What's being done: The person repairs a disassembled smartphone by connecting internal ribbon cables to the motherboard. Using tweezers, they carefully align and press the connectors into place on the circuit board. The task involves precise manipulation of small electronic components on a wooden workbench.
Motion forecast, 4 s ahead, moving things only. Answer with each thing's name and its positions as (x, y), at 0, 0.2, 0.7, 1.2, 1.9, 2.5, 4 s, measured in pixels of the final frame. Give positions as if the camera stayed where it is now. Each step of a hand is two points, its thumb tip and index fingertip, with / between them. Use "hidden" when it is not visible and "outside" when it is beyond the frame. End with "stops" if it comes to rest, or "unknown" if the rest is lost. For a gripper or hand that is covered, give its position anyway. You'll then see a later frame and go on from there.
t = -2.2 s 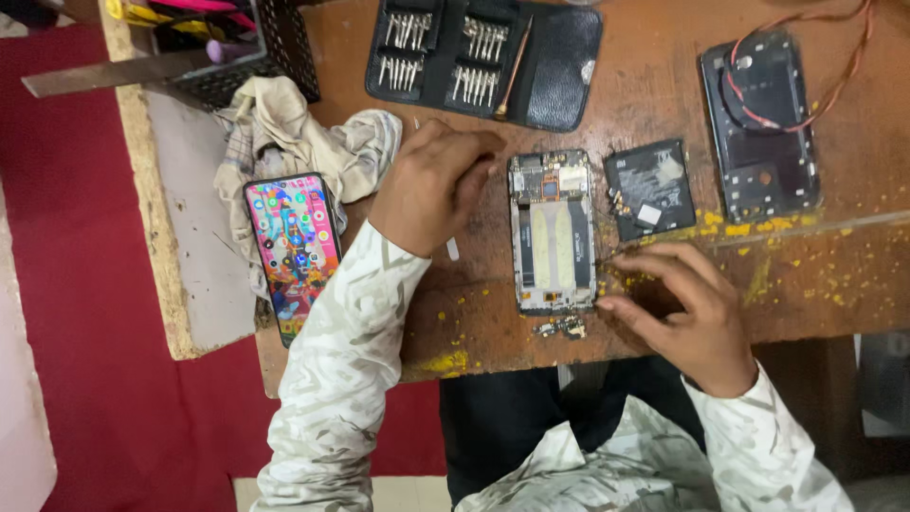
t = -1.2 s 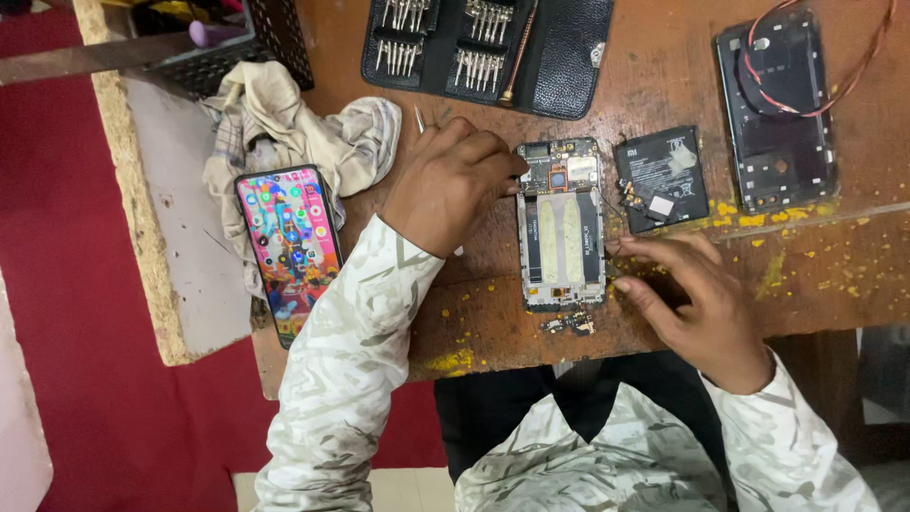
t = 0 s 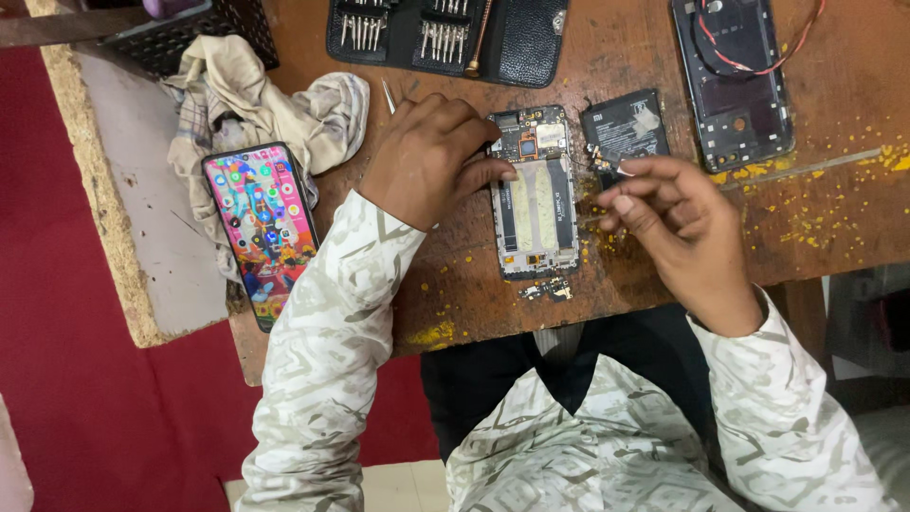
left hand: (508, 176)/(490, 137) (508, 152)/(498, 126) (531, 190)/(568, 158) (529, 191)/(567, 162) (538, 181)/(567, 154) (540, 181)/(569, 154) (543, 182)/(577, 155)
right hand: (626, 200)/(624, 167) (617, 221)/(606, 198) (606, 259)/(594, 232) (598, 262)/(585, 238) (613, 260)/(595, 231) (594, 249)/(569, 223) (615, 220)/(591, 183)

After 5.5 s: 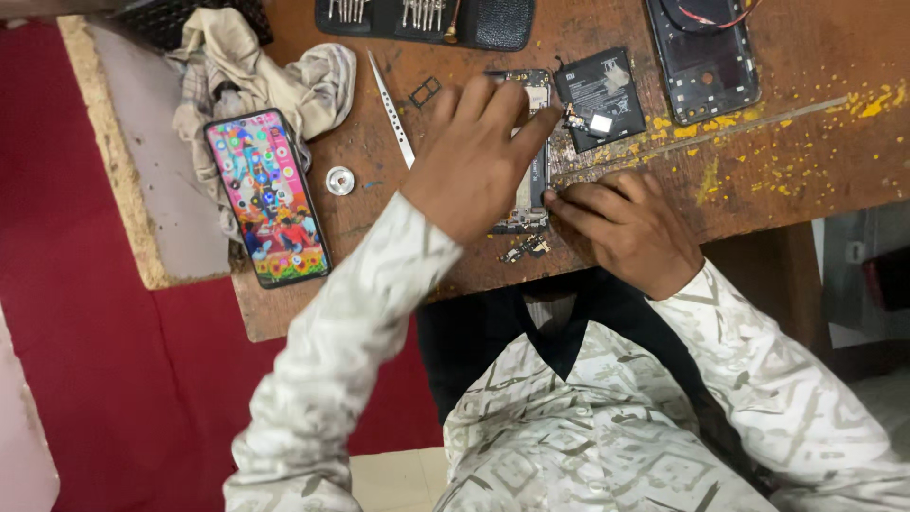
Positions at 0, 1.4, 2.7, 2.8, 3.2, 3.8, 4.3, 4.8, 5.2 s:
small black charging circuit board: (526, 249) (536, 263) (522, 261) (523, 260) (515, 228) stops
left hand: (516, 158)/(547, 108) (539, 288)/(509, 255) (500, 293)/(522, 253) (502, 292)/(520, 254) (495, 252)/(487, 230) (494, 243)/(483, 228) (495, 244)/(482, 232) (491, 244)/(476, 227) (489, 245)/(478, 226)
right hand: (566, 230)/(550, 202) (559, 266)/(551, 259) (541, 259)/(537, 266) (538, 258)/(537, 264) (557, 235)/(536, 203) (576, 229)/(550, 206) (568, 224)/(552, 205) (575, 229)/(552, 208) (569, 232)/(545, 209)

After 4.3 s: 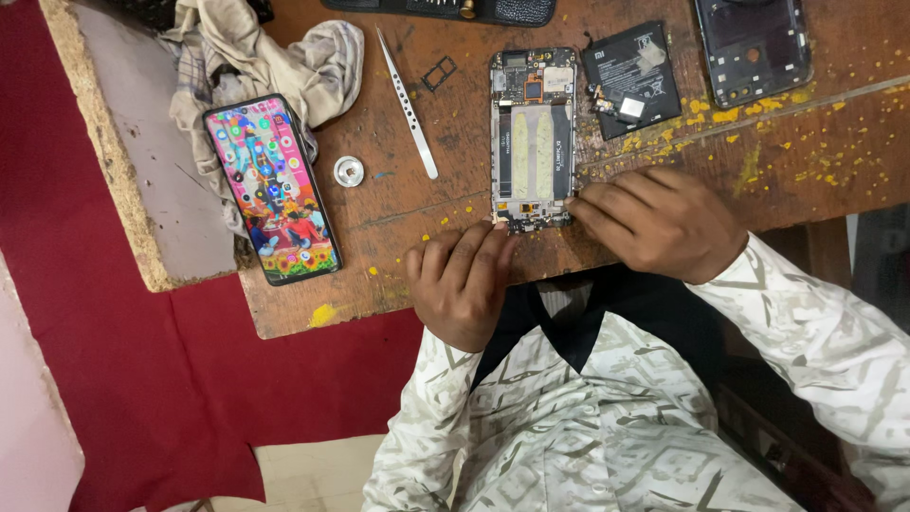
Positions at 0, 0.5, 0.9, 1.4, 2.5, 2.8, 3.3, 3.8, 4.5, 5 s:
small black charging circuit board: (533, 222) (534, 222) (530, 223) (525, 226) (554, 233) (559, 255) (524, 210) (507, 193) (514, 198) (533, 219)
left hand: (513, 237)/(501, 226) (510, 238)/(494, 220) (508, 239)/(496, 219) (499, 245)/(487, 232) (527, 271)/(510, 225) (542, 264)/(543, 226) (501, 230)/(489, 203) (496, 215)/(478, 188) (501, 222)/(486, 192) (516, 238)/(508, 210)
right hand: (592, 216)/(576, 195) (600, 221)/(576, 198) (594, 224)/(568, 200) (576, 233)/(570, 211) (586, 244)/(577, 219) (584, 254)/(567, 225) (585, 208)/(573, 186) (593, 216)/(571, 193) (570, 207)/(574, 183) (586, 213)/(595, 203)

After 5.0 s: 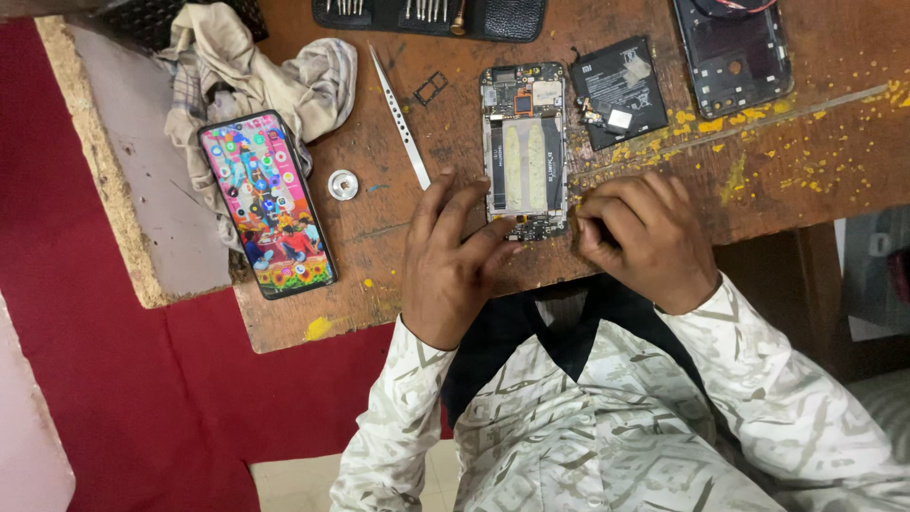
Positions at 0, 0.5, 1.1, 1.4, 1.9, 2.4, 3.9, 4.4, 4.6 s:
small black charging circuit board: (530, 229) (519, 214) (517, 212) (518, 214) (520, 215) (535, 222) stops
left hand: (513, 248)/(506, 220) (500, 233)/(489, 208) (497, 232)/(488, 206) (501, 234)/(489, 207) (505, 235)/(491, 209) (513, 241)/(507, 210) (526, 244)/(515, 212) (516, 239)/(511, 220) (517, 239)/(512, 220)
right hand: (583, 223)/(591, 213) (588, 226)/(557, 198) (589, 227)/(562, 198) (571, 229)/(564, 201) (574, 199)/(578, 187) (591, 215)/(580, 204) (560, 243)/(578, 201) stops

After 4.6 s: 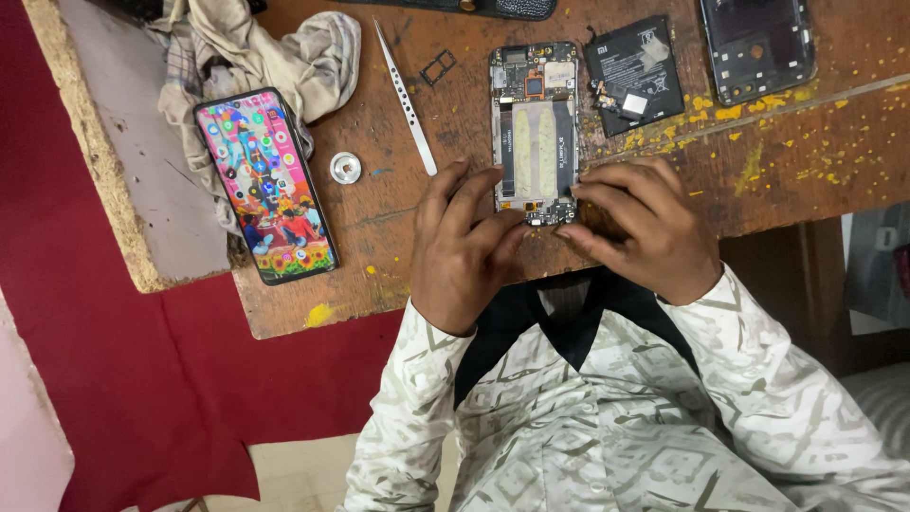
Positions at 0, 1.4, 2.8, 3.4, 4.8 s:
left hand: (521, 232)/(516, 213) (517, 246)/(517, 214) (532, 238)/(532, 211) stops
right hand: (566, 231)/(579, 191) (567, 232)/(574, 191) (589, 213)/(583, 192) (595, 196)/(599, 182) (591, 213)/(578, 191)

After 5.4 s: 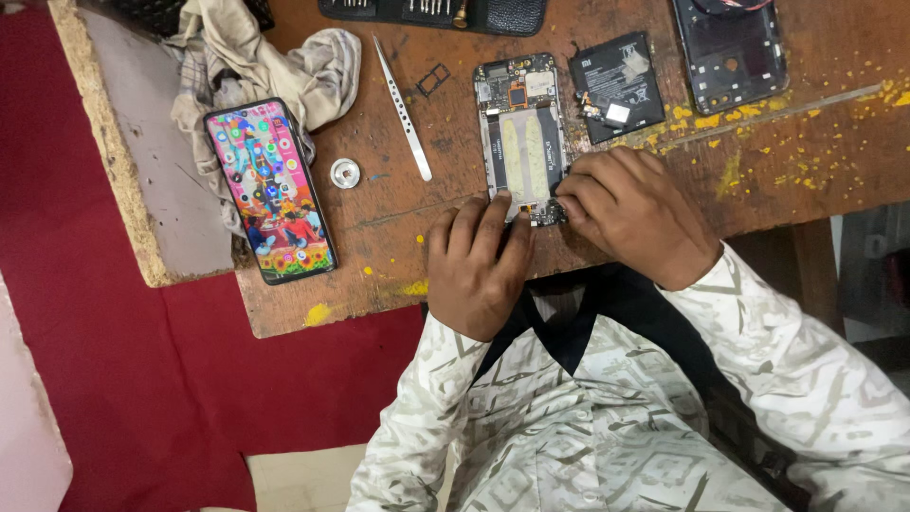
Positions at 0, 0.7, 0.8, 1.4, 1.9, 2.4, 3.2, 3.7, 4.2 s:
left hand: (528, 235)/(521, 211) (525, 234)/(522, 213) (524, 237)/(522, 213) (509, 244)/(509, 217) (517, 245)/(511, 213) (531, 227)/(522, 211) (540, 233)/(525, 203) (535, 228)/(527, 207) (559, 229)/(541, 198)

